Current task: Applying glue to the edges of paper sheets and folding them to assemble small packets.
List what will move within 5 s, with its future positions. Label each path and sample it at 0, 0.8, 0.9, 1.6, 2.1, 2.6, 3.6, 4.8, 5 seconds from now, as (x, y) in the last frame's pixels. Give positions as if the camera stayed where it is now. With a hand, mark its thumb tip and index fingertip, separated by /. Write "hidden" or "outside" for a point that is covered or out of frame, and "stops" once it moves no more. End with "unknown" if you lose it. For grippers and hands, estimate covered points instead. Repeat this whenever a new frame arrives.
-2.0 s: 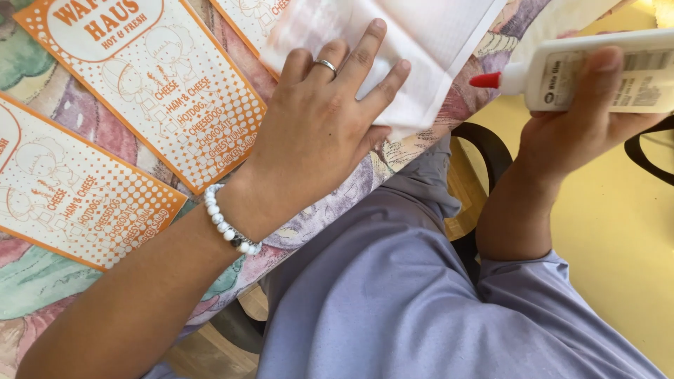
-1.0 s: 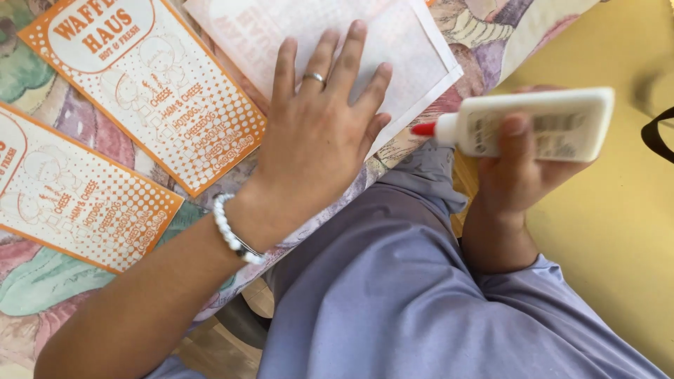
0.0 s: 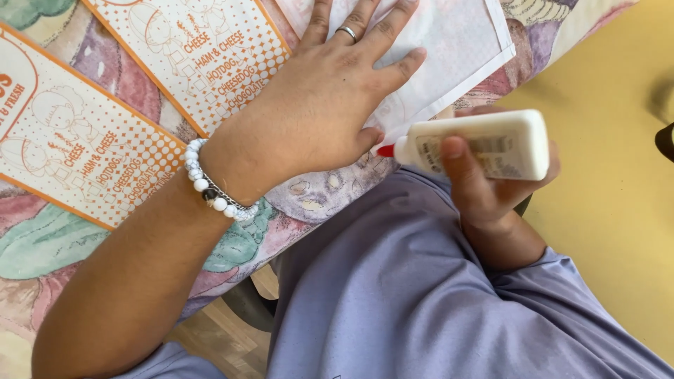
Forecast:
white glue bottle with red nozzle: (471, 145) (560, 96) (535, 112) (559, 96) (635, 52) (601, 77) (575, 108) (539, 128) (563, 118)
right hand: (448, 141)/(532, 146) (549, 79)/(613, 97) (524, 98)/(589, 116) (550, 83)/(610, 101) (668, 22)/outside (605, 59)/(658, 61) (577, 92)/(598, 92) (540, 137)/(561, 111) (562, 119)/(585, 100)

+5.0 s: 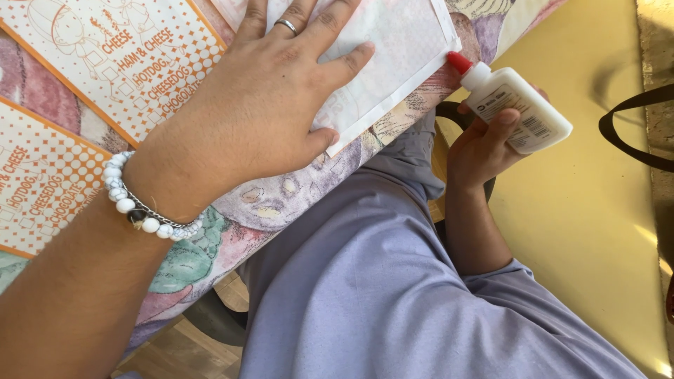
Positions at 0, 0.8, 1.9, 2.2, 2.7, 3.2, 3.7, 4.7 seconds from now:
white glue bottle with red nozzle: (514, 108) (456, 168) (488, 141) (577, 77) hidden hidden hidden hidden
orange and white Waffle Haus paper sheet: (358, 44) (357, 46) (357, 47) (348, 37) (331, 31) (318, 21) (475, 30) (469, 37)
left hand: (329, 140)/(367, 48) (330, 141)/(368, 49) (330, 140)/(367, 47) (325, 141)/(366, 50) outside outside outside (447, 77)/(437, 42)
right hand: (513, 110)/(533, 91) (442, 183)/(468, 153) (473, 140)/(504, 125) (590, 76)/(575, 62) outside outside outside (534, 34)/(516, 23)

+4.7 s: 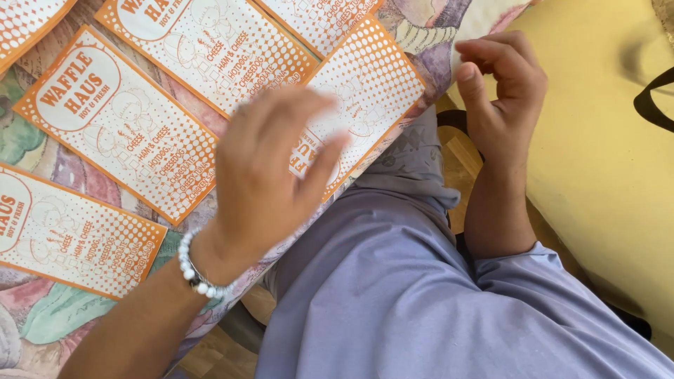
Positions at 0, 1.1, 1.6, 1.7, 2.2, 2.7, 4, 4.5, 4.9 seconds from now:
orange and white Waffle Haus paper sheet: (358, 100) (376, 79) (349, 86) (347, 88) (363, 92) (371, 91) (364, 84) (325, 115) (299, 53)
left hand: (343, 136)/(337, 107) (320, 61)/(297, 47) (304, 58)/(289, 53) (302, 58)/(292, 54) (316, 74)/(293, 58) (295, 59)/(283, 35) (285, 54)/(279, 51) (288, 68)/(284, 59) outside
right hand: (463, 61)/(457, 48) (421, 55)/outside (417, 31)/(477, 20) (425, 42)/(480, 39) (446, 51)/(513, 44) (451, 5)/outside (436, 10)/outside (314, 49)/(340, 42) (375, 124)/outside

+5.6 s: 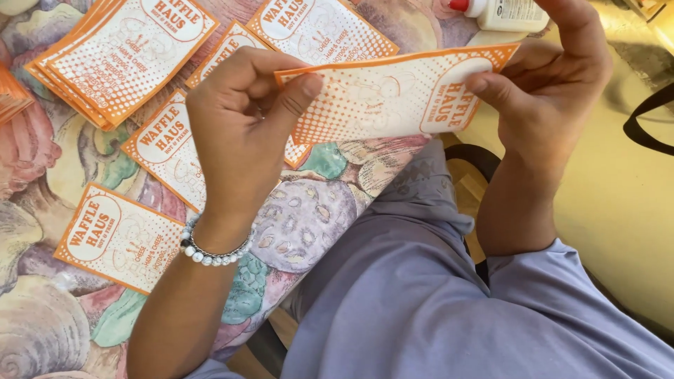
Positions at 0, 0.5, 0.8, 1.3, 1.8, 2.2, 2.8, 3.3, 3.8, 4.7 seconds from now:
orange and white Waffle Haus paper sheet: (390, 97) (395, 91) (393, 100) (402, 113) (405, 114) (389, 109) (387, 87) (394, 99) (400, 100) (406, 124)
left hand: (318, 75)/(305, 78) (311, 68)/(309, 66) (311, 70)/(310, 72) (329, 87)/(331, 97) (391, 180)/(388, 131) (392, 177)/(387, 129) (383, 169)/(378, 128) (382, 169)/(379, 130) (387, 176)/(380, 131) (390, 183)/(382, 142)
right hand: (468, 75)/outside (478, 49)/outside (482, 51)/outside (488, 46)/(503, 31) (428, 75)/(426, 68) (397, 119)/(388, 97) (453, 67)/(449, 61) (441, 88)/(437, 70) (441, 84)/(439, 73) (423, 105)/(431, 80)

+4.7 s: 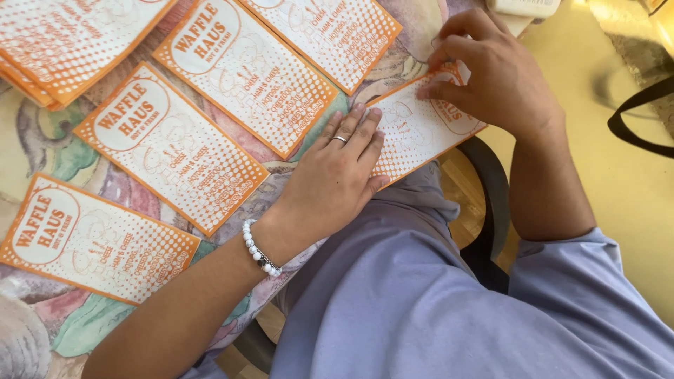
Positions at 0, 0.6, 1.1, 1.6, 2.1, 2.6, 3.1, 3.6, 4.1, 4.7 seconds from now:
white glue bottle with red nozzle: (523, 6) (523, 6) (523, 6) outside (608, 19) (607, 44) (497, 84) (496, 60) (350, 169) (332, 172)
orange and white Waffle Haus paper sheet: (419, 124) (420, 114) (440, 28) outside outside outside hidden hidden hidden hidden
orange and white Waffle Haus paper sheet: (324, 25) (324, 25) (324, 25) (318, 12) (354, 28) (370, 24) (358, 48) (335, 68) (316, 90) (314, 102)
left hand: (388, 178)/(380, 134) (361, 126)/(364, 119) (410, 67)/(385, 30) (390, 51)/(387, 30) (395, 68)/(391, 65) (373, 76)/(436, 27) (328, 139)/(355, 104) (323, 150)/(347, 122) (319, 172)/(342, 135) (327, 168)/(348, 130)
right hand: (423, 94)/(433, 68) (525, 18)/(523, 14) unknown

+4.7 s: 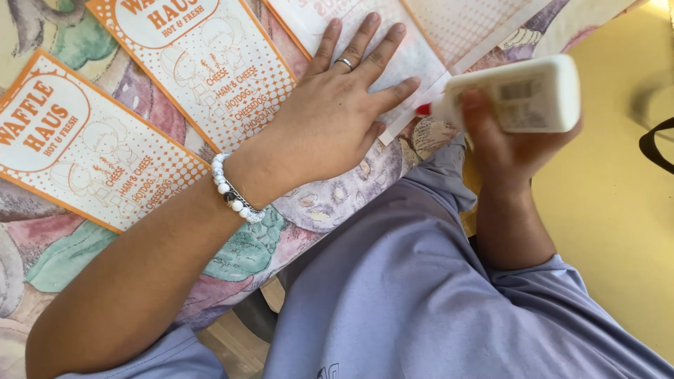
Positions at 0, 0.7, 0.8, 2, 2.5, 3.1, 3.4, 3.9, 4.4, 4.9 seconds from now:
white glue bottle with red nozzle: (508, 97) (468, 125) (454, 127) (506, 77) (514, 66) (553, 50) (554, 57) (623, 50) outside outside
orange and white Waffle Haus paper sheet: (411, 32) (413, 43) (412, 44) (417, 46) (419, 47) (420, 44) (418, 45) (411, 56) (398, 58) (391, 56)
left hand: (381, 124)/(416, 83) (380, 127)/(416, 82) (380, 126)/(416, 81) (382, 126)/(417, 79) (381, 125)/(418, 79) (379, 126)/(419, 79) (381, 127)/(420, 81) (396, 104)/(409, 48) (394, 126)/(420, 106) (413, 129)/(451, 88)
right hand: (469, 96)/(552, 90) (452, 118)/(503, 95) (442, 124)/(514, 103) (490, 84)/(550, 59) (500, 79)/(546, 62) (532, 63)/(593, 48) (524, 68)/(596, 56) (627, 50)/(654, 49) (623, 52)/(660, 68) (595, 60)/outside

